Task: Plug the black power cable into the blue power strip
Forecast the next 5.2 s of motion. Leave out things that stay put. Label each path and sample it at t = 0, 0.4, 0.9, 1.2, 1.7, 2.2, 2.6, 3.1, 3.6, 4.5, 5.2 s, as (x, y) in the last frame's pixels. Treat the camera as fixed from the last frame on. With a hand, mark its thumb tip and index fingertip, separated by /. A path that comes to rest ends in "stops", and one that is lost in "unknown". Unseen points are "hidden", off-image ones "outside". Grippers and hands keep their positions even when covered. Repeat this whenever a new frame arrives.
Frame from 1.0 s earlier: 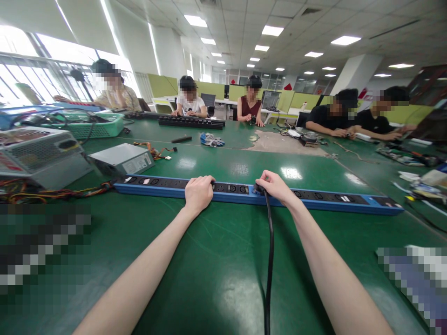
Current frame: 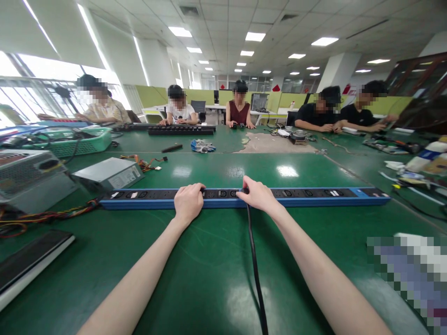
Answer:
black power cable: (254, 261) (253, 259) (255, 259) (255, 259) (258, 257) (304, 260) (301, 263) (297, 263) (297, 263) (323, 257) (318, 260)
right hand: (239, 194)/(244, 189) (240, 191)/(246, 185) (244, 191)/(244, 184) (243, 191)/(250, 182) (249, 183)/(250, 181) (291, 188)/(287, 181) (287, 193)/(286, 188) (281, 194)/(282, 190) (281, 195)/(282, 191) (323, 182)/(323, 176) (313, 192)/(312, 187)

